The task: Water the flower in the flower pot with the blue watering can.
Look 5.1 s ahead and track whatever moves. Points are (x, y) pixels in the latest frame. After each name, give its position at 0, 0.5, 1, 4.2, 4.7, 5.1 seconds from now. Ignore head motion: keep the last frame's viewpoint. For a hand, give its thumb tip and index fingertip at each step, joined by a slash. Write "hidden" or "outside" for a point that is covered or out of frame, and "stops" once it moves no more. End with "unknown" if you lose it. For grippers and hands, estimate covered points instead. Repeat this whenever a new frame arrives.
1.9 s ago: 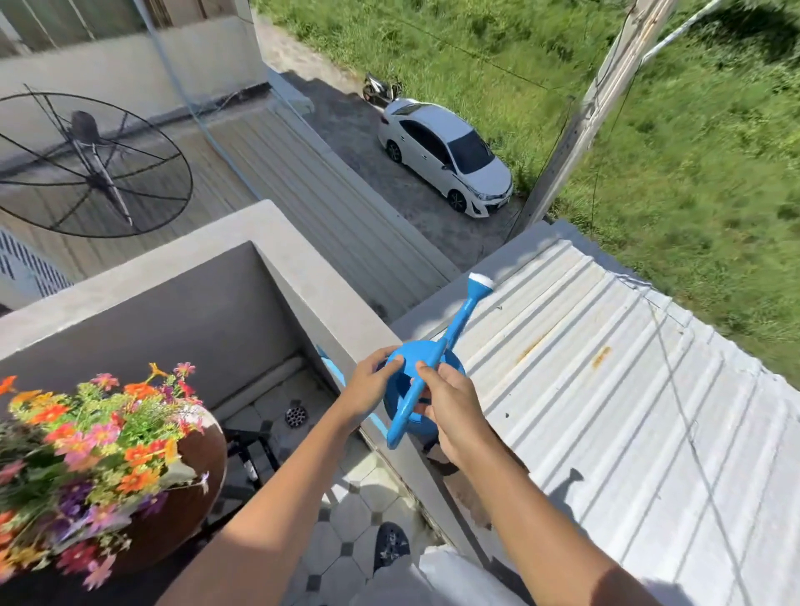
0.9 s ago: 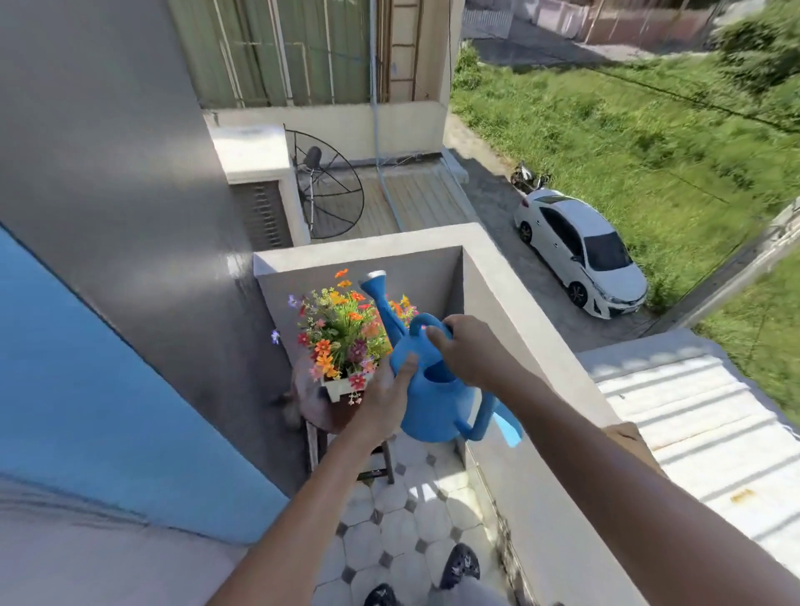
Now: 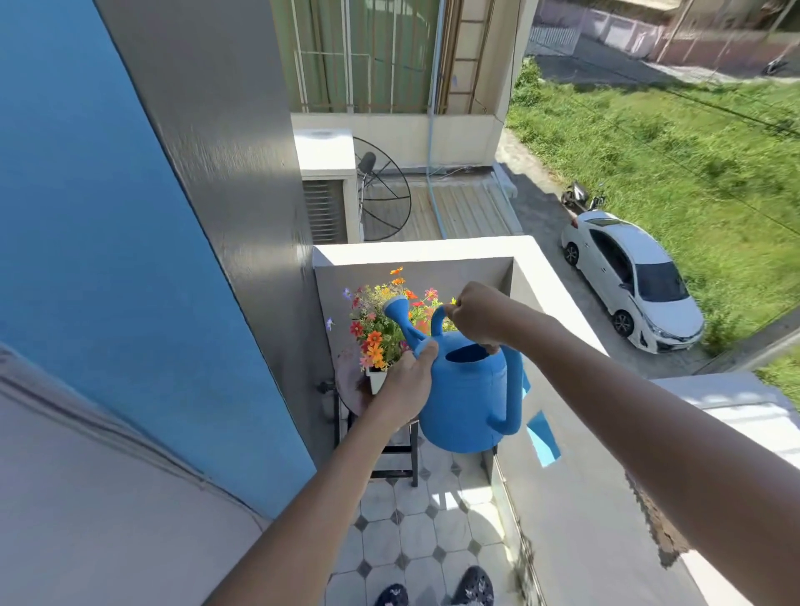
blue watering can: (465, 392) (515, 403) (508, 414) (484, 416) (529, 408) (530, 418)
left hand: (438, 333)/(445, 368) (492, 337)/(493, 372) (483, 349)/(478, 379) (452, 369)/(466, 396) (505, 346)/(501, 380) (508, 354)/(504, 380)
right hand: (457, 329)/(468, 288) (516, 319)/(521, 334) (503, 332)/(516, 343) (469, 334)/(479, 345) (526, 324)/(536, 339) (518, 331)/(533, 350)

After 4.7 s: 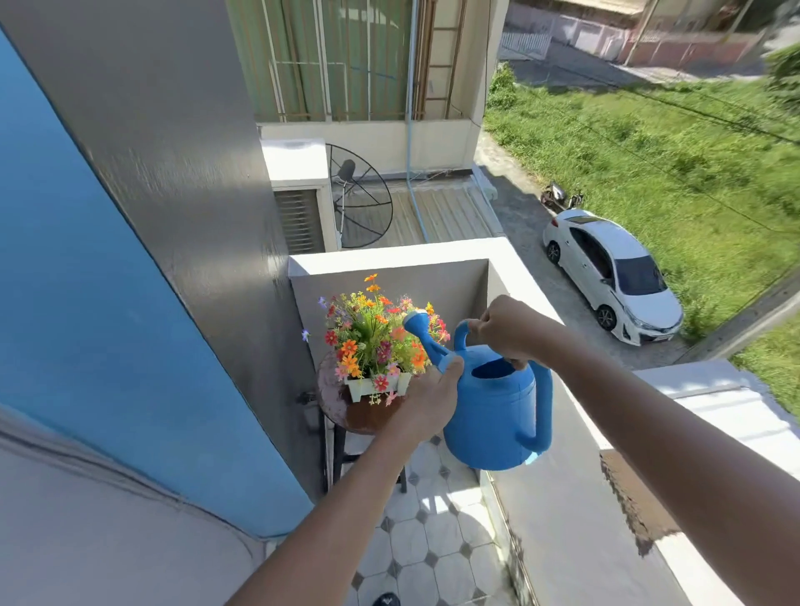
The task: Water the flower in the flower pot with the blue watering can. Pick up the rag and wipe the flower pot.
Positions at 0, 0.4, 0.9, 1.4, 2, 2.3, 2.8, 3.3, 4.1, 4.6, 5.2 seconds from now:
blue watering can: (491, 407) (494, 418) (446, 408) (447, 391) (546, 375) (588, 380) (580, 382) (613, 373) (594, 376) stops
brown rag: (635, 502) (635, 502) (635, 502) (635, 502) (635, 502) (635, 502) (635, 502) (668, 428) (640, 455) (514, 412) (460, 372)
left hand: (461, 349)/(461, 383) (464, 358)/(465, 383) (411, 356)/(411, 380) (434, 358)/(429, 359) (557, 334)/(553, 340) (596, 336)/(592, 350) (597, 339)/(598, 346) (665, 327)/(658, 330) (614, 455)/(615, 459) (477, 414)/(479, 415) (384, 376)/(396, 385)
right hand: (479, 326)/(491, 340) (473, 334)/(489, 351) (423, 323)/(438, 345) (456, 338)/(463, 353) (586, 331)/(577, 334) (620, 329)/(606, 335) (612, 344)/(603, 348) (666, 403)/(654, 399) (639, 477)/(654, 473) (509, 423)/(507, 420) (454, 383)/(452, 380)

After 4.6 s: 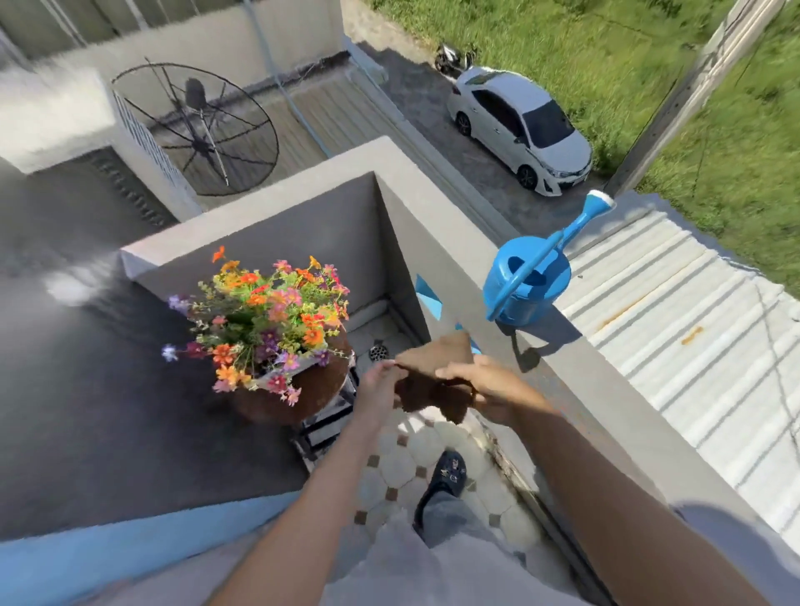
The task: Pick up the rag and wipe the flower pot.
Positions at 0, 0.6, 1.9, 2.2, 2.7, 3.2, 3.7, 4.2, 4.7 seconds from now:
brown rag: (434, 374) (374, 345) (278, 209) (225, 295) (268, 212) (220, 294) (204, 194) (219, 304) (225, 286)
white flower pot with colorful flowers: (265, 331) (267, 334) (202, 277) (143, 275) (156, 271) (135, 273) (126, 265) (96, 246) (116, 247)
left hand: (403, 373)/(407, 372) (296, 354)/(314, 360) (188, 342)/(204, 343) (164, 328)/(175, 324) (182, 339)/(183, 325) (170, 338)/(169, 330) (149, 351)/(149, 338) (119, 326)/(118, 315) (131, 320)/(132, 314)
right hand: (437, 377)/(436, 371) (371, 345)/(369, 339) (281, 248)/(275, 239) (207, 323)/(193, 311) (264, 236)/(262, 235) (208, 291)/(190, 279) (190, 225)/(175, 214) (218, 338)/(200, 331) (218, 278)/(199, 261)

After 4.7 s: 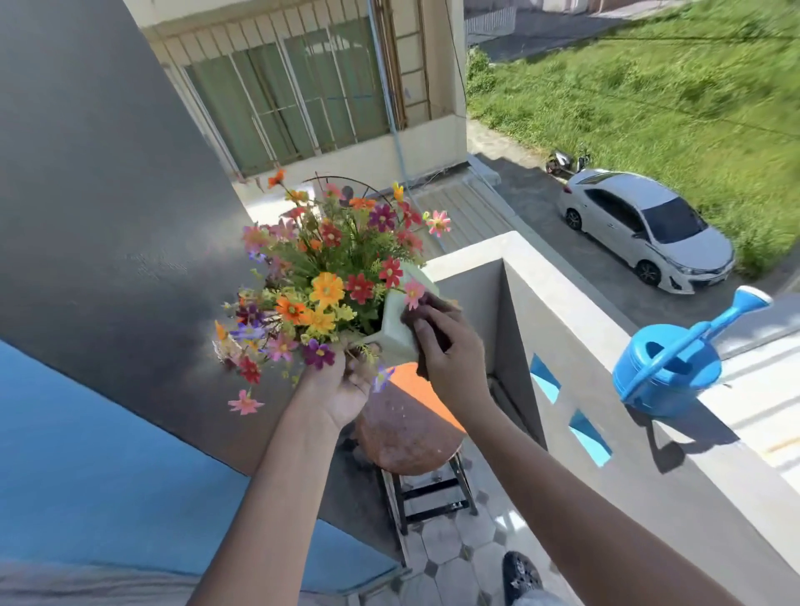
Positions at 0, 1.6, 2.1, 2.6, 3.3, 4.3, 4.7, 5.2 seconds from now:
brown rag: (429, 327) (424, 281) (445, 313) (466, 344) (420, 357) (398, 317) (401, 317) (438, 286)
white flower pot with colorful flowers: (344, 297) (341, 294) (356, 298) (371, 302) (370, 276) (336, 274) (341, 272) (345, 286)
left hand: (356, 345)/(364, 340) (336, 343)/(341, 347) unknown
right hand: (422, 322)/(411, 309) (406, 282)/(398, 269) unknown

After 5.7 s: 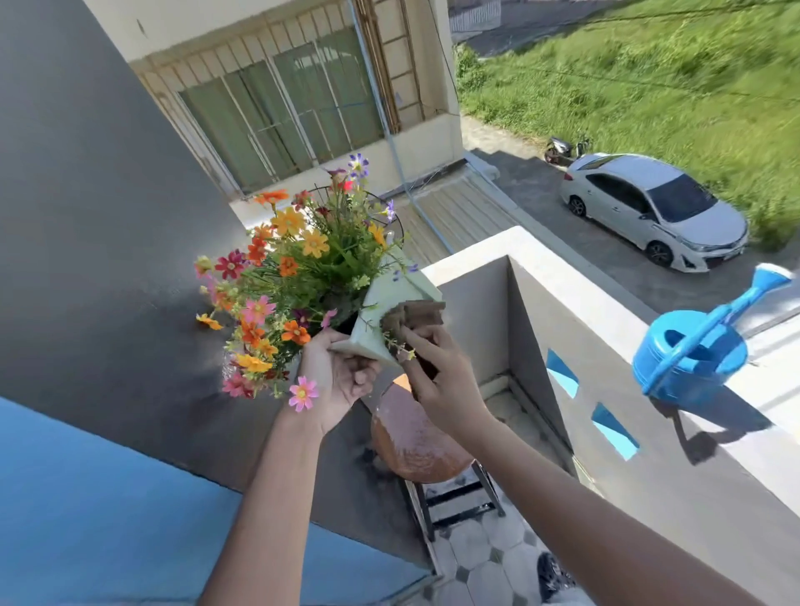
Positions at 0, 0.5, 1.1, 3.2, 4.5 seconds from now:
brown rag: (411, 325) (422, 277) (411, 324) (479, 301) (441, 268)
white flower pot with colorful flowers: (335, 294) (342, 293) (339, 288) (414, 234) (380, 236)
left hand: (347, 339)/(375, 348) (369, 340)/(396, 350) (356, 337)/(382, 345) (433, 282)/(448, 300) (391, 292)/(407, 293)
right hand: (406, 353)/(398, 331) (408, 291)/(408, 270) (403, 349)/(397, 331) (461, 261)/(472, 255) (435, 275)/(430, 277)

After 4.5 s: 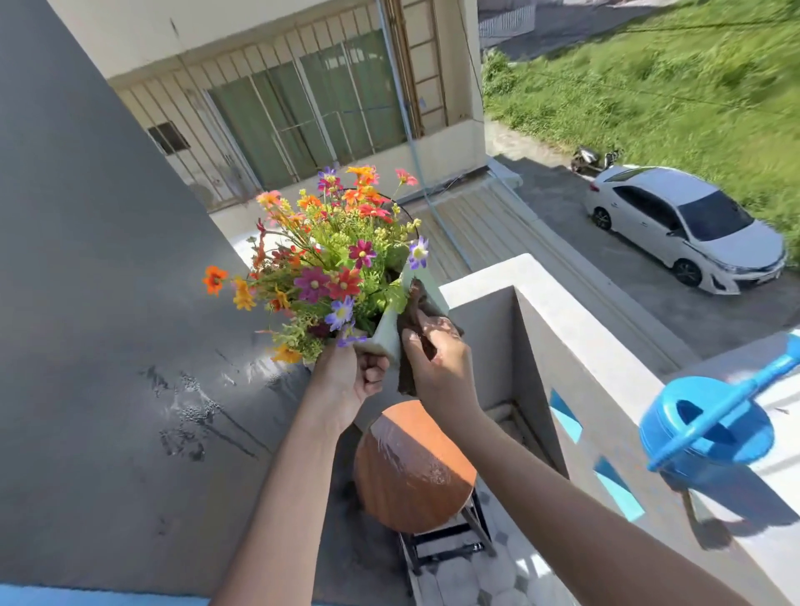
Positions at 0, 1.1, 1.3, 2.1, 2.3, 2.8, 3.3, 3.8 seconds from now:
brown rag: (420, 322) (417, 335) (406, 306) (426, 320) (420, 328) (444, 266) (404, 307) (405, 291)
white flower pot with colorful flowers: (352, 285) (341, 271) (346, 269) (341, 268) (339, 262) (340, 274) (335, 259) (331, 258)
left hand: (363, 346)/(376, 353) (358, 337)/(365, 339) (371, 337)/(389, 340) (359, 330)/(363, 333) (355, 330)/(355, 331) (369, 340)/(373, 344) (353, 325)/(360, 331) (363, 321)/(382, 329)
right hand: (412, 330)/(407, 331) (416, 354)/(414, 363) (405, 315)/(399, 309) (422, 342)/(414, 324) (422, 339)/(415, 331) (443, 267)/(436, 283) (406, 325)/(401, 311) (403, 283)/(400, 265)

